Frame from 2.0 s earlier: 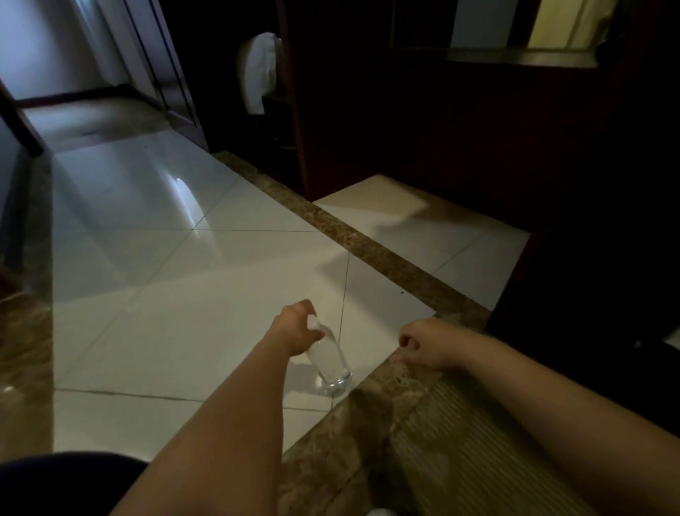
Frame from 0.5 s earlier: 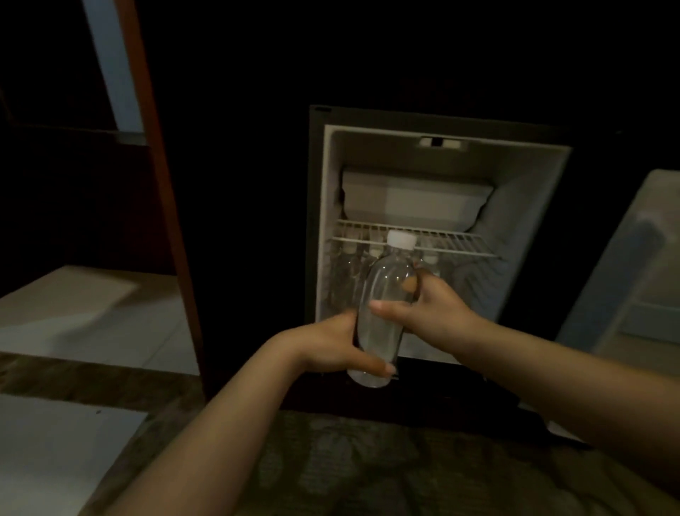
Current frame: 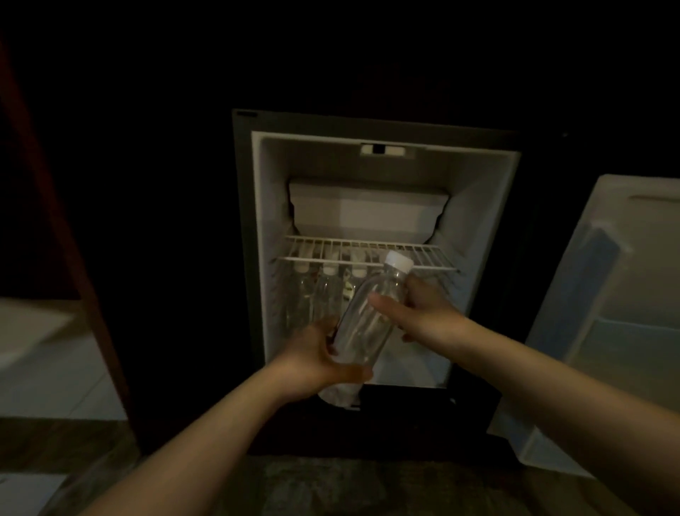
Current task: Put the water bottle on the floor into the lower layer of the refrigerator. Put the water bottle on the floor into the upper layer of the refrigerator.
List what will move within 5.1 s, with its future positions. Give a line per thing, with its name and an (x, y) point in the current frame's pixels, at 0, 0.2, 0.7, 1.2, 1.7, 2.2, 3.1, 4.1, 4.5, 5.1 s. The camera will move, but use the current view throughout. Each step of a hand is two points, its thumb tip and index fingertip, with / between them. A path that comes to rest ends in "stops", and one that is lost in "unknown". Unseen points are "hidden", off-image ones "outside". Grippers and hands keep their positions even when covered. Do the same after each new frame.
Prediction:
clear water bottle with white cap: (367, 330) (372, 333) (383, 335) (411, 329) (421, 323) (417, 307) (410, 295) (407, 290) stops
left hand: (375, 373)/(364, 330) (376, 372)/(368, 336) (388, 369)/(385, 345) (394, 329)/(405, 326) (400, 322)/(411, 313) (389, 326)/(394, 301) (387, 329)/(397, 299) (508, 348)/(484, 348) outside unknown
right hand: (364, 289)/(368, 281) (373, 294)/(375, 281) (375, 313)/(383, 295) (399, 315)/(416, 295) (402, 339)/(420, 325) (407, 324)/(426, 310) (410, 317)/(412, 316) (516, 338)/(515, 347) outside unknown

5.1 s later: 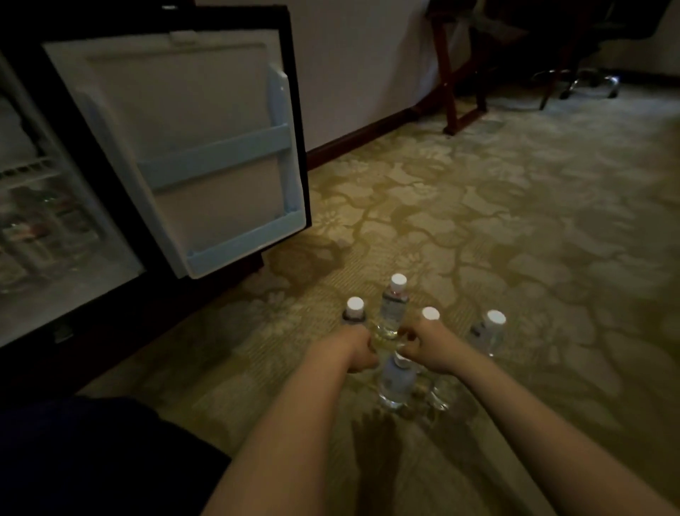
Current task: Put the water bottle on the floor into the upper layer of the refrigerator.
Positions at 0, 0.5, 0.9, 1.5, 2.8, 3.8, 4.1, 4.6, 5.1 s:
clear water bottle with white cap: (396, 380) (394, 370) (343, 285) (141, 162) (30, 247) (58, 237) (64, 230) (60, 225) (66, 228)
left hand: (380, 358)/(367, 350) (380, 386)/(368, 352) (362, 316)/(351, 270) (219, 208)/(217, 175) (34, 250)/(43, 248) (52, 242)/(72, 245) (57, 240)/(79, 243) (61, 238)/(70, 233) (31, 234)/(42, 239)
right hand: (397, 348)/(397, 336) (386, 346)/(394, 333) (347, 256)/(355, 256) (140, 91)/(154, 81) (19, 220)/(10, 201) (64, 250)/(82, 235) (79, 239)/(88, 238) (71, 229)/(83, 229) (57, 221)/(55, 235)

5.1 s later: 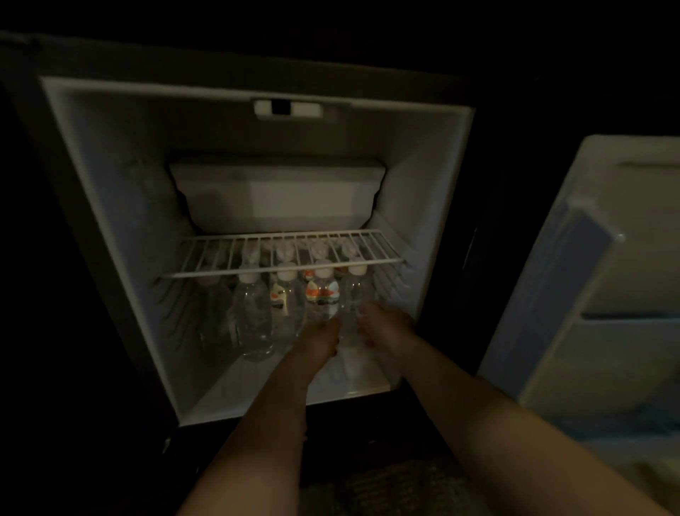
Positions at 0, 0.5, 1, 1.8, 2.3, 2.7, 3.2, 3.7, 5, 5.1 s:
clear water bottle with white cap: outside outside outside outside outside outside outside hidden (212, 192) (207, 194)
left hand: (338, 316)/(348, 329) (365, 283)/(365, 311) outside/(650, 381) outside outside outside outside unknown
right hand: (361, 305)/(352, 320) (402, 253)/(399, 271) outside outside outside outside outside unknown

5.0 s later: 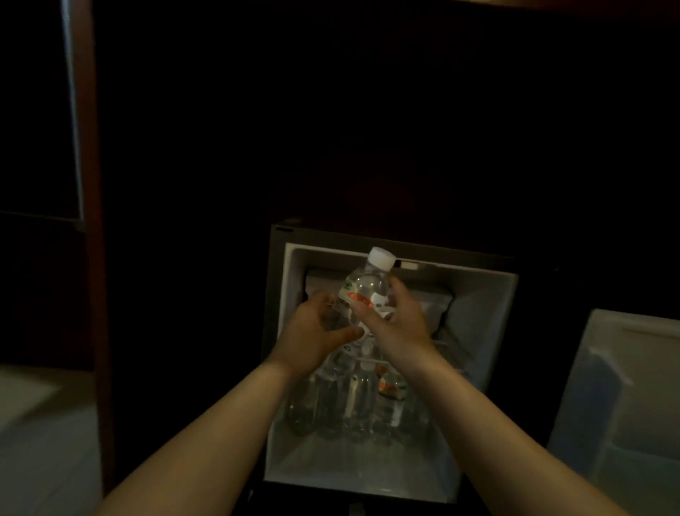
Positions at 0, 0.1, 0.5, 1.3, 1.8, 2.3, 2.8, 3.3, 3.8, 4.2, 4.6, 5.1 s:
clear water bottle with white cap: (361, 311) (355, 310) (339, 301) (343, 302) (329, 300) stops
left hand: (363, 328)/(351, 303) (359, 329)/(348, 304) (348, 320)/(338, 302) (336, 310)/(350, 304) (319, 317)/(327, 304) (321, 323)/(328, 320) (368, 327)/(375, 344) (567, 410)/(537, 426) outside unknown
right hand: (354, 298)/(366, 271) (349, 303)/(361, 271) (358, 294)/(347, 280) (336, 339)/(342, 306) (327, 326)/(335, 300) (337, 328)/(336, 317) (391, 317)/(387, 317) (586, 410)/(571, 401) outside unknown

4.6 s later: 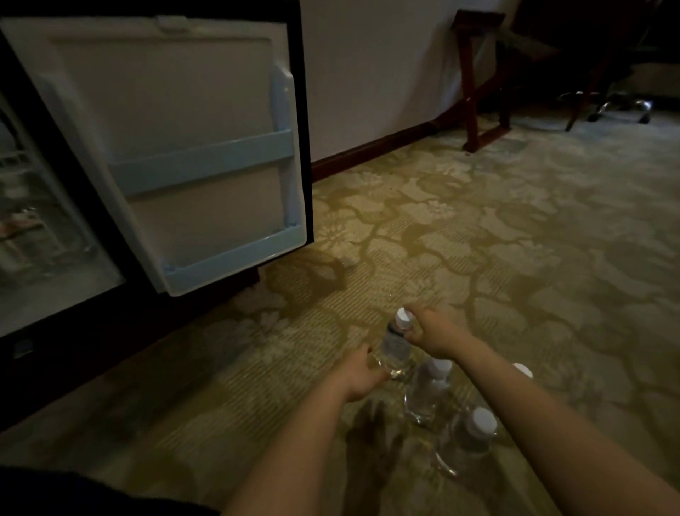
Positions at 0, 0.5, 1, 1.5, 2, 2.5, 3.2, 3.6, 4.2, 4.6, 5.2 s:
clear water bottle with white cap: (396, 343) (387, 343) (349, 324) (286, 245) outside outside outside outside outside outside outside
left hand: (394, 367)/(376, 343) (379, 368)/(358, 338) (365, 363)/(348, 327) (311, 288)/(299, 256) (42, 181)/(48, 157) outside outside outside outside outside outside
right hand: (404, 333)/(406, 303) (383, 323)/(395, 314) (340, 296)/(353, 291) (277, 179)/(286, 173) outside outside outside outside outside outside outside

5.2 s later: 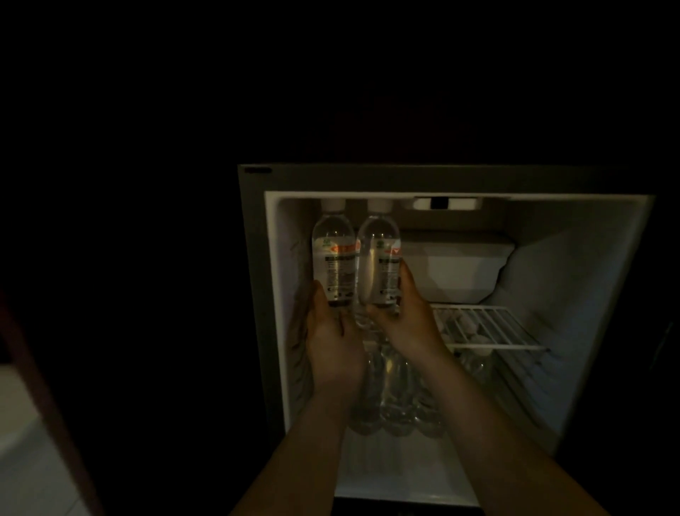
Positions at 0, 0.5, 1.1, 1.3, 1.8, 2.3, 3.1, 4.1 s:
left hand: (344, 305)/(328, 274) (360, 307)/(365, 309) (632, 400)/(577, 424) outside unknown
right hand: (363, 303)/(390, 253) (403, 298)/(398, 292) outside/(661, 380) outside unknown

